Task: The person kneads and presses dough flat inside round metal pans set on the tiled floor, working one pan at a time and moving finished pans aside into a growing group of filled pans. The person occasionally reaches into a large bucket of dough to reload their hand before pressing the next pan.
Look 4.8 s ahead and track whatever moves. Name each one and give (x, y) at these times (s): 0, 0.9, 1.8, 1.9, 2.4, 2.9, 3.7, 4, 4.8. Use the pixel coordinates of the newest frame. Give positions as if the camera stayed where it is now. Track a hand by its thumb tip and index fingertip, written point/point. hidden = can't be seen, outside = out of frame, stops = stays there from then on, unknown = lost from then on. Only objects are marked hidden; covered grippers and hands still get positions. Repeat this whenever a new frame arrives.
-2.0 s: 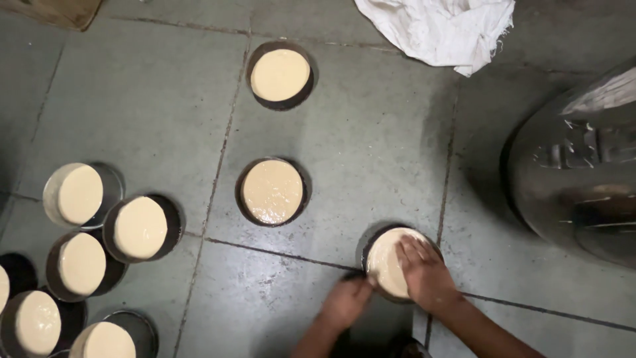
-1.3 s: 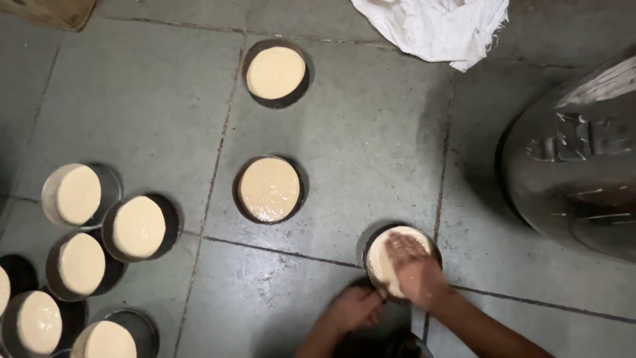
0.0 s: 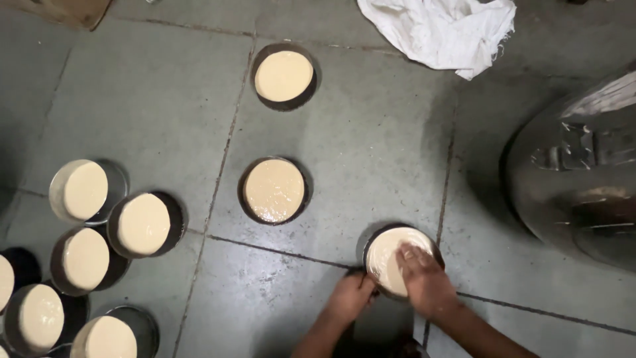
left hand: (374, 277)/(371, 288) (349, 263)/(353, 283) (349, 263)/(353, 280) (349, 263)/(353, 280) (348, 264)/(353, 281) (350, 266)/(354, 280) (351, 267)/(354, 283) (351, 267)/(354, 283) (351, 265)/(354, 278)
right hand: (409, 275)/(398, 250) (413, 282)/(402, 257) (418, 287)/(408, 259) (418, 295)/(409, 266) (417, 246)/(409, 254) (416, 266)/(418, 262) (414, 275)/(399, 262) (413, 273)/(404, 264) (417, 280)/(405, 264)

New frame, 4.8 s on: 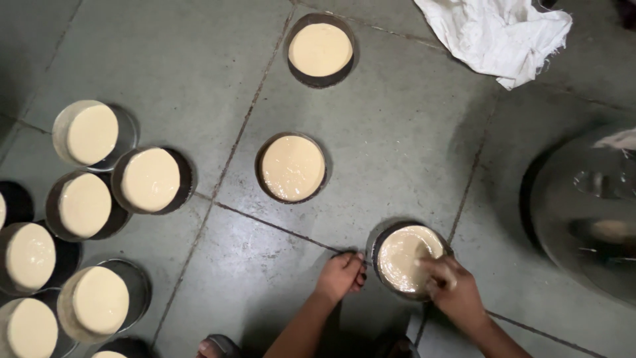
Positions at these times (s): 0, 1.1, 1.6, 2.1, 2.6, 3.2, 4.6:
round metal pan of dough: (410, 260) (386, 257) (390, 258) (397, 259) (395, 255) (398, 243) (394, 241)
left hand: (362, 257)/(362, 269) (359, 261)/(352, 242) (363, 263)/(354, 245) (365, 265)/(357, 245) (368, 237)/(368, 222) (373, 220)/(380, 208) (371, 217)/(381, 207)

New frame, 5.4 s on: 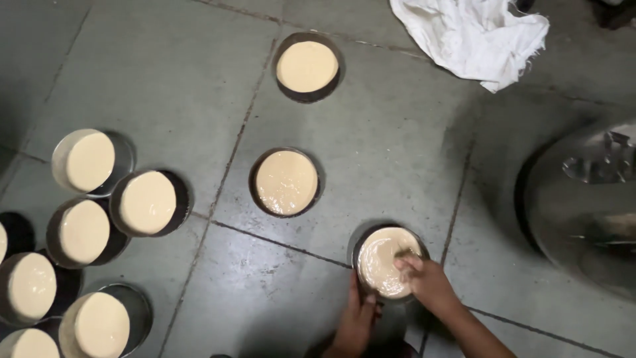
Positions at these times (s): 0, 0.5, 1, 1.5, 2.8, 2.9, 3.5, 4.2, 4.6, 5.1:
round metal pan of dough: (390, 263) (402, 265) (402, 269) stops
left hand: (370, 294)/(355, 270) (375, 251)/(363, 257) (380, 298)/(378, 313) (370, 277)/(362, 278) (377, 297)/(374, 307) (376, 288)/(371, 295) (378, 292)/(374, 302) (375, 290)/(373, 297) (374, 265)/(364, 268) (372, 282)/(370, 297)
right hand: (401, 268)/(395, 263) (402, 283)/(394, 255) (409, 277)/(397, 246) (411, 288)/(397, 255) (403, 284)/(385, 252) (408, 280)/(396, 249) (401, 286)/(387, 256) (400, 289)/(386, 260) (404, 295)/(389, 259) (416, 282)/(408, 252)

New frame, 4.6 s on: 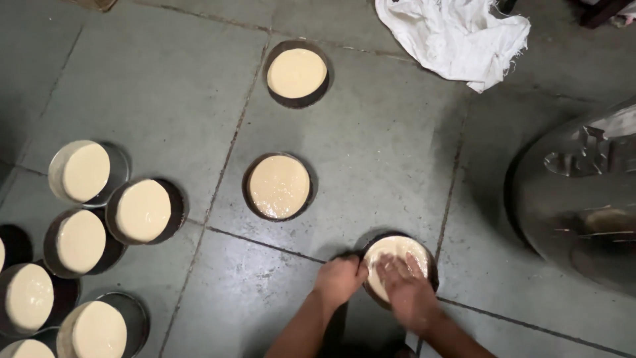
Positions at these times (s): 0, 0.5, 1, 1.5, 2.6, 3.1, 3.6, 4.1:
left hand: (366, 266)/(356, 269) (365, 283)/(364, 298) (347, 265)/(349, 285) (346, 264)/(349, 285) (353, 267)/(354, 268) (347, 267)/(351, 267) stops
right hand: (397, 294)/(380, 259) (408, 280)/(398, 251) (408, 293)/(397, 264) (411, 296)/(400, 266) (429, 262)/(435, 274) (420, 282)/(401, 269) (410, 279)/(398, 273) (411, 284)/(395, 272)

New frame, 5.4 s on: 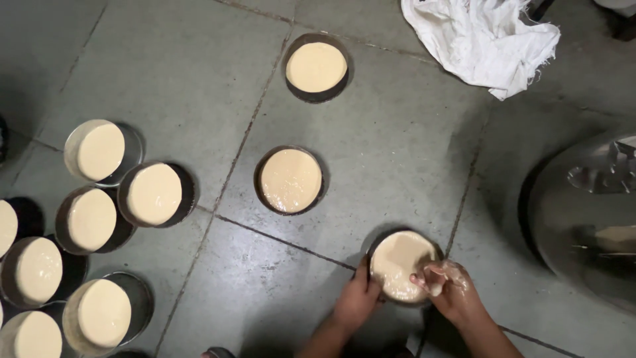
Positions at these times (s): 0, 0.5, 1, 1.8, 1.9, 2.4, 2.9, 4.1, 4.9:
round metal pan of dough: (404, 266) (390, 148) stops
round metal pan of dough: (290, 180) (290, 180) (321, 204) (390, 263) (393, 267) (391, 266) (394, 266) (411, 280) (414, 276)
left hand: (377, 277)/(366, 255) (308, 203)/(316, 213) (306, 230)/(286, 216) (354, 260)/(348, 260) (360, 252)/(351, 253) (370, 295)/(371, 308) (366, 266)/(358, 271) (378, 282)/(372, 288) (380, 273)/(371, 278)
right hand: (437, 265)/(444, 284) (423, 284)/(430, 288) (413, 287)/(424, 287) (402, 295)/(391, 267) (392, 295)/(380, 270) (395, 290)/(386, 265) (405, 279)/(399, 253) (422, 301)/(413, 264) (415, 297)/(405, 267)

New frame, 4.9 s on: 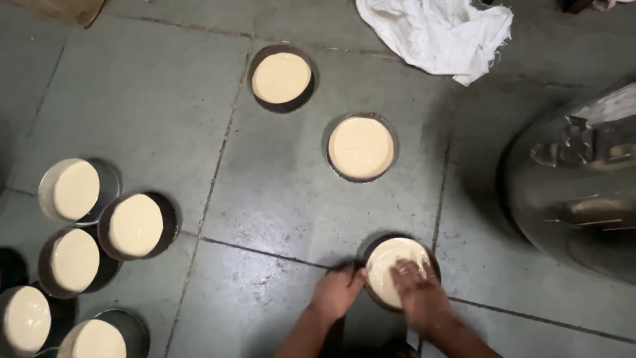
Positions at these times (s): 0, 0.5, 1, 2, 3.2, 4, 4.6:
left hand: (366, 274)/(359, 280) (372, 306)/(373, 316) (367, 284)/(361, 289) (369, 304)/(370, 316) (370, 292)/(364, 297) (374, 298)/(372, 307) (367, 281)/(359, 285)
right hand: (404, 293)/(390, 264) (389, 292)/(375, 266) (404, 288)/(393, 260) (391, 292)/(375, 268) (403, 290)/(390, 264) (409, 301)/(393, 271) (396, 282)/(384, 256)

